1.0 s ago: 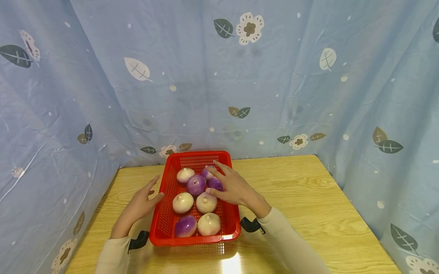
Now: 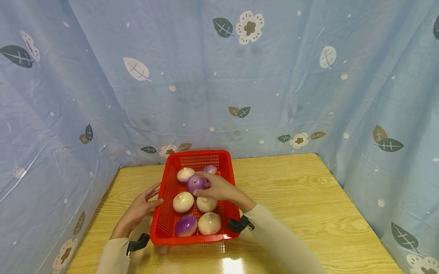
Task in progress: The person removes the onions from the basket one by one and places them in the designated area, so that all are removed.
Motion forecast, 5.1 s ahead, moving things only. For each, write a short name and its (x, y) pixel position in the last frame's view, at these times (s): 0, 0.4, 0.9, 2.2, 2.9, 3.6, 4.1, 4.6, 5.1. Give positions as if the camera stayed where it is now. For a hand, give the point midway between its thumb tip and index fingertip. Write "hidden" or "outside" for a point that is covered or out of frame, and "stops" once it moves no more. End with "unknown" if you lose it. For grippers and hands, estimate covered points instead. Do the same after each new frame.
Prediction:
round purple onion: (196, 185) (196, 184) (195, 184) (192, 186) (200, 180) (216, 171) (232, 168) (246, 170) (249, 172)
right hand: (194, 185) (191, 181) (191, 179) (188, 184) (196, 177) (213, 168) (231, 167) (245, 167) (249, 170)

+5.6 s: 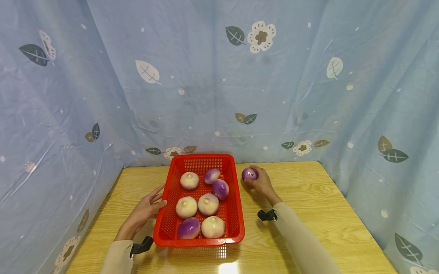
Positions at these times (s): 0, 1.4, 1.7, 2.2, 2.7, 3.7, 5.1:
right hand: (250, 174) (257, 166) (254, 166) (241, 170) (227, 177) (199, 192) (183, 199)

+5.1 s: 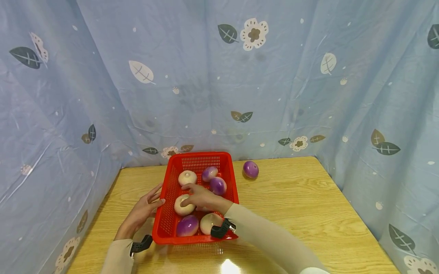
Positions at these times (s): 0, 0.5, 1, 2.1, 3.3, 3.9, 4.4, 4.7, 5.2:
white onion: (185, 205) (183, 206) (182, 206) (184, 197) (209, 182) (228, 178) (243, 176) (250, 177) (259, 177)
right hand: (180, 198) (178, 201) (177, 205) (180, 194) (206, 179) (226, 176) (241, 176) (249, 175) (259, 175)

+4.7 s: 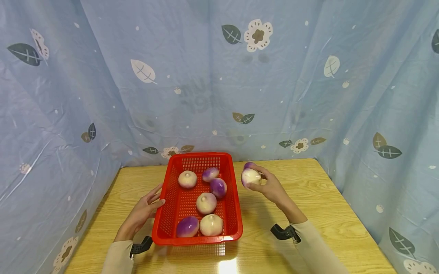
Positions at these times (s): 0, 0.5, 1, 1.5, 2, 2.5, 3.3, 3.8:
white onion: (251, 179) (260, 178) (269, 178) (272, 175) stops
right hand: (250, 176) (260, 177) (270, 176) (272, 172) (271, 170) (268, 170) (269, 168) (265, 165)

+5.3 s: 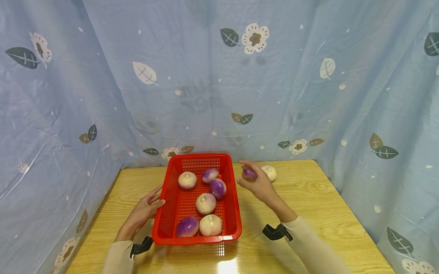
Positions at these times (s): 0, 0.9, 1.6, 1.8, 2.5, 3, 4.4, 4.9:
pinkish white onion: (206, 204) (206, 204) (206, 204) (206, 204) (204, 204) (202, 206) (198, 200) (201, 197)
right hand: (240, 172) (216, 184) (205, 195) (204, 197) (200, 201) (197, 203) (194, 197) (197, 193)

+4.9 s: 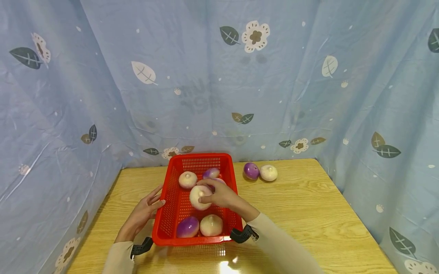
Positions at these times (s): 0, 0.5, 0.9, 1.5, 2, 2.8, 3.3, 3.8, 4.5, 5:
pinkish white onion: (201, 197) (211, 194) (221, 191) (239, 187) (254, 183) (276, 182) (285, 178) (288, 175) stops
right hand: (197, 194) (208, 190) (219, 186) (240, 182) (255, 179) (278, 177) (288, 173) (292, 168) stops

